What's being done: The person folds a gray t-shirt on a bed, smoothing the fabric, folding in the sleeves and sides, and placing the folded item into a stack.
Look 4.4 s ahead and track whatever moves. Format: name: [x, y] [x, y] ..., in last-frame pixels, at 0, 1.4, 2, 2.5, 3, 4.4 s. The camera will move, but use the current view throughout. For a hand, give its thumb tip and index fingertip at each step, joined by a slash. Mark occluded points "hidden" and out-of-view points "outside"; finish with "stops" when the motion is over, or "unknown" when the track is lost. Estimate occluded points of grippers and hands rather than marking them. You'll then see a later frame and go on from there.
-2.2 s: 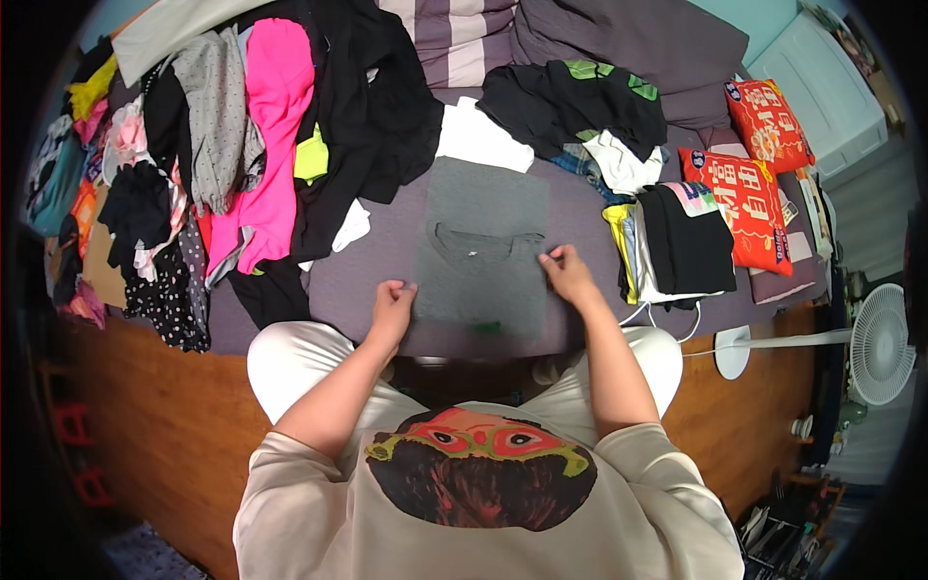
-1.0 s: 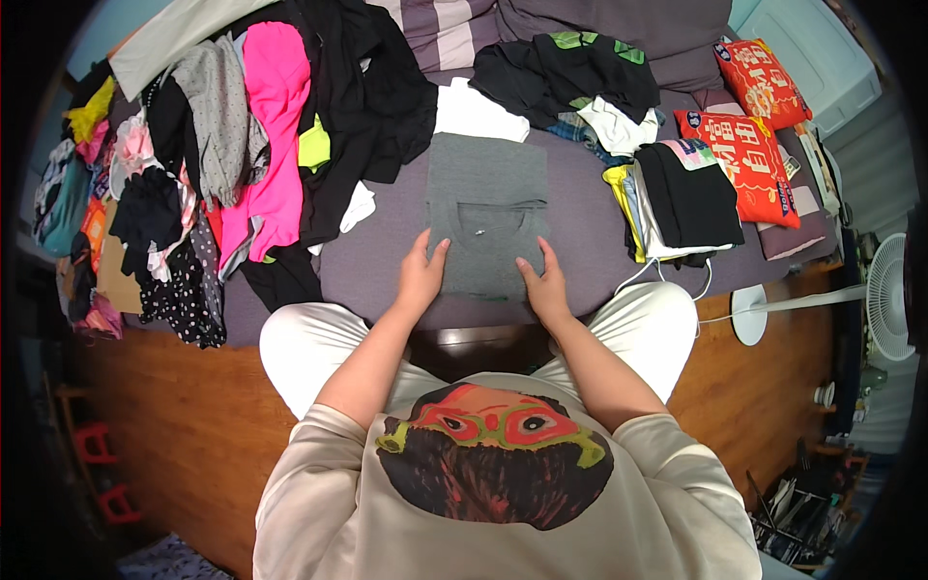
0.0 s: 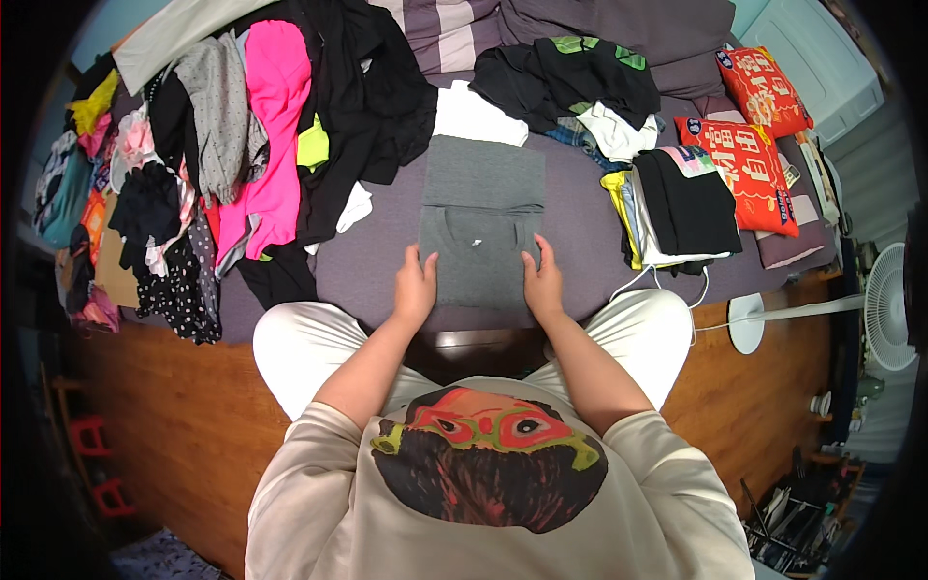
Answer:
gray t-shirt with blue and green print: [481, 223] [489, 236] [490, 244] [492, 238] stops
left hand: [437, 257]/[420, 252] [473, 256]/[461, 226] [445, 192]/[421, 178] [447, 205]/[419, 185] [458, 234]/[435, 217] [448, 253]/[449, 226]
right hand: [523, 254]/[537, 235] [514, 246]/[527, 226] [530, 193]/[543, 169] [534, 200]/[535, 193] [525, 233]/[533, 209] [559, 251]/[555, 223]

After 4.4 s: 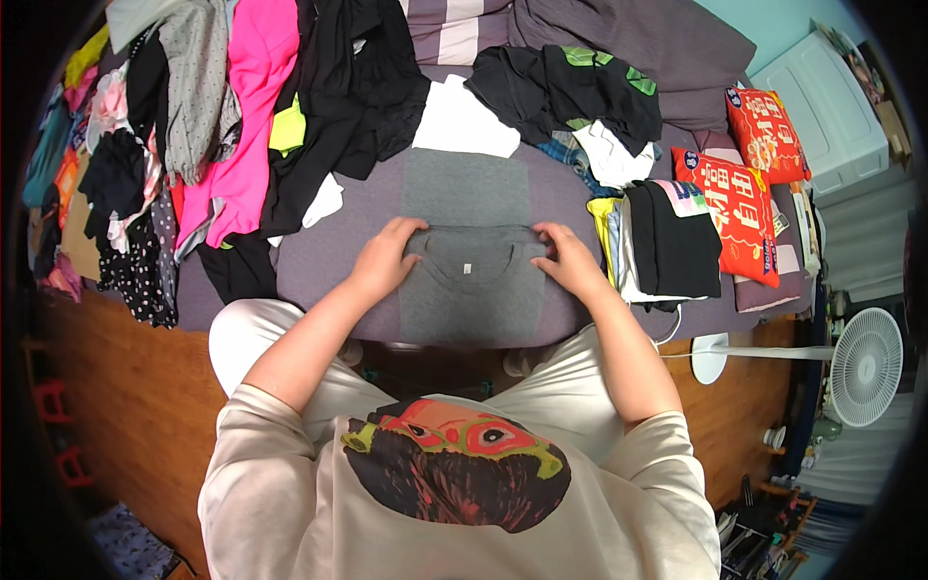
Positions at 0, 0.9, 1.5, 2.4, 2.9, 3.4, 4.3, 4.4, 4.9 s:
gray t-shirt with blue and green print: [470, 245] [467, 238] [462, 191] [464, 209] [466, 209] [442, 255] [441, 258] [440, 258] [488, 257]
left hand: [418, 261]/[423, 234] [412, 272]/[435, 257] [421, 199]/[406, 211] [416, 210]/[397, 232] [432, 187]/[392, 180] [394, 239]/[369, 216] [409, 248]/[400, 218] [405, 246]/[395, 217] [433, 228]/[432, 207]
right hand: [535, 273]/[535, 243] [518, 283]/[489, 261] [510, 194]/[519, 202] [517, 206]/[526, 216] [509, 192]/[536, 186] [486, 241]/[517, 222] [476, 257]/[494, 231] [477, 255]/[497, 231] [526, 255]/[543, 232]

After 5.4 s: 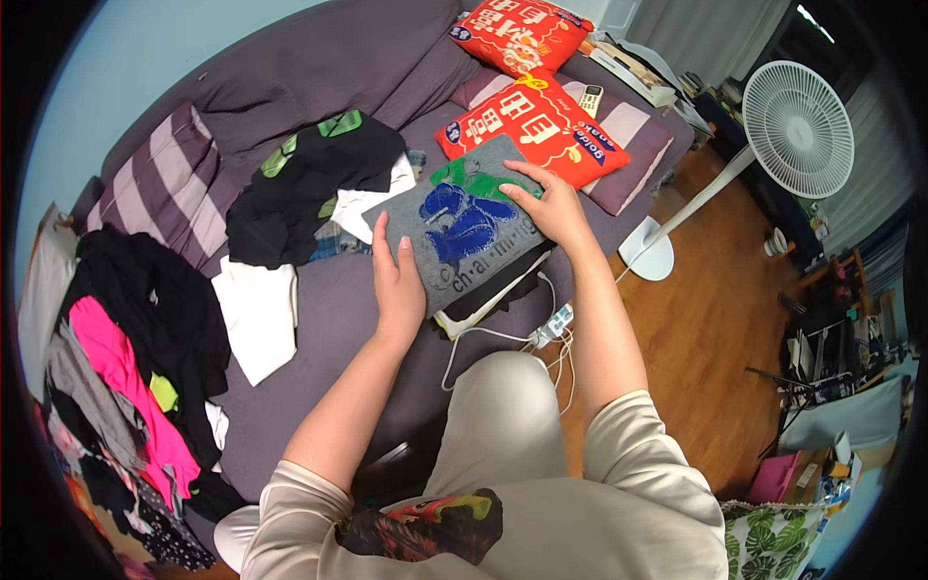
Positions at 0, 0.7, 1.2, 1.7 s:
left hand: [405, 244]/[387, 216] [434, 257]/[404, 227] [334, 390]/[333, 369] [279, 433]/[278, 420]
right hand: [503, 192]/[507, 168] [511, 193]/[513, 175] [374, 367]/[345, 350] [291, 366]/[269, 345]

